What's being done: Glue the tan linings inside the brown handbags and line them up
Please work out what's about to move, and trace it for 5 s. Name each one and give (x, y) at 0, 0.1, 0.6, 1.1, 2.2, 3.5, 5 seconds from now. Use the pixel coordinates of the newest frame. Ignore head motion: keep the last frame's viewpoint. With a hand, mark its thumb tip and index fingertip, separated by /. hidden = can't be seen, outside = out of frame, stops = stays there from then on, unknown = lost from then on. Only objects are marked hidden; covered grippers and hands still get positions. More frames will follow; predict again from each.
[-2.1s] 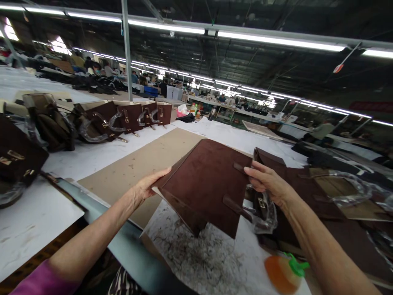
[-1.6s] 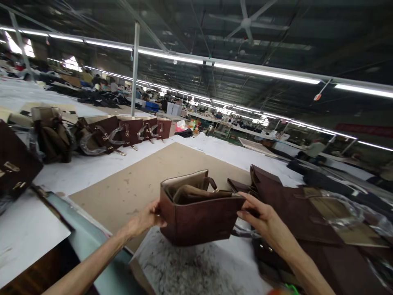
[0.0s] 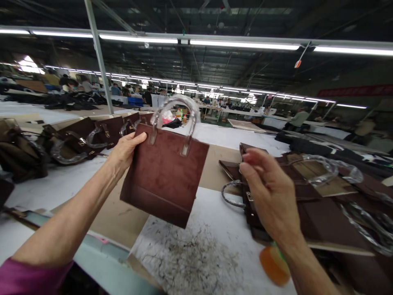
brown handbag with tan lining: (166, 176) (166, 173) (167, 190) (166, 213) (165, 199) (157, 209) hidden
left hand: (150, 138)/(151, 135) (141, 139)/(142, 136) (125, 200)/(133, 193) (148, 193)/(145, 196) (113, 178)/(121, 166) (158, 188)/(145, 192) unknown
right hand: (235, 169)/(234, 157) (219, 189)/(219, 177) (200, 190)/(204, 199) (197, 202)/(191, 211) (202, 199)/(202, 202) (200, 207)/(181, 209) (284, 284)/(283, 256)

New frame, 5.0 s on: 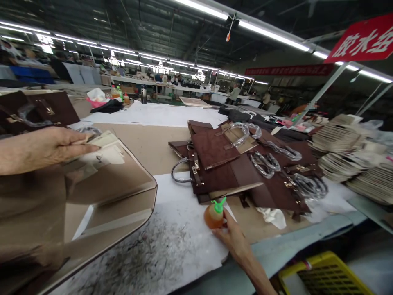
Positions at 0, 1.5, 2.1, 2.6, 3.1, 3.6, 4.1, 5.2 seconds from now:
brown handbag with tan lining: hidden (90, 218) (86, 243) (96, 237) (96, 235) (98, 234) (97, 236) (105, 232)
glue bottle with green nozzle: (214, 216) hidden hidden (201, 169) (198, 169) (196, 172) (198, 173) (192, 192)

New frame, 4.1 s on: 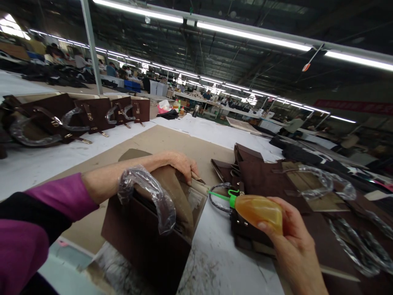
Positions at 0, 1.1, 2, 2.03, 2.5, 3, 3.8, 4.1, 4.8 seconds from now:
brown handbag with tan lining: (154, 226) (157, 225) (158, 219) (159, 220) (146, 241) (145, 202) (129, 221) (129, 225) (125, 227)
glue bottle with green nozzle: (257, 212) (244, 231) (227, 259) (226, 259) (223, 267) (227, 236) (209, 208) (207, 214) (206, 220)
left hand: (188, 184)/(189, 185) (189, 183)/(196, 186) (190, 188)/(188, 184) (190, 188)/(188, 185) (180, 198)/(179, 203) (171, 168)/(177, 176) (161, 185)/(164, 192) (161, 186)/(164, 193) (161, 192)/(164, 198)
right hand: (259, 218)/(269, 200) (246, 238)/(254, 217) (225, 270)/(230, 245) (224, 270)/(229, 245) (224, 277)/(228, 250) (233, 237)/(234, 224) (207, 209)/(215, 198) (207, 216)/(214, 204) (208, 222)/(214, 210)

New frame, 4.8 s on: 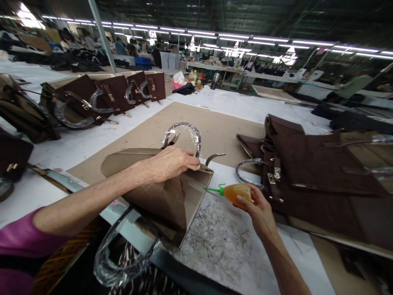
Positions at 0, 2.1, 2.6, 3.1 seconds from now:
glue bottle with green nozzle: (236, 193) (229, 238) (235, 241) (230, 254)
right hand: (240, 196)/(245, 185) (234, 244)/(232, 223) (240, 243)/(238, 228) (235, 259)/(236, 237)

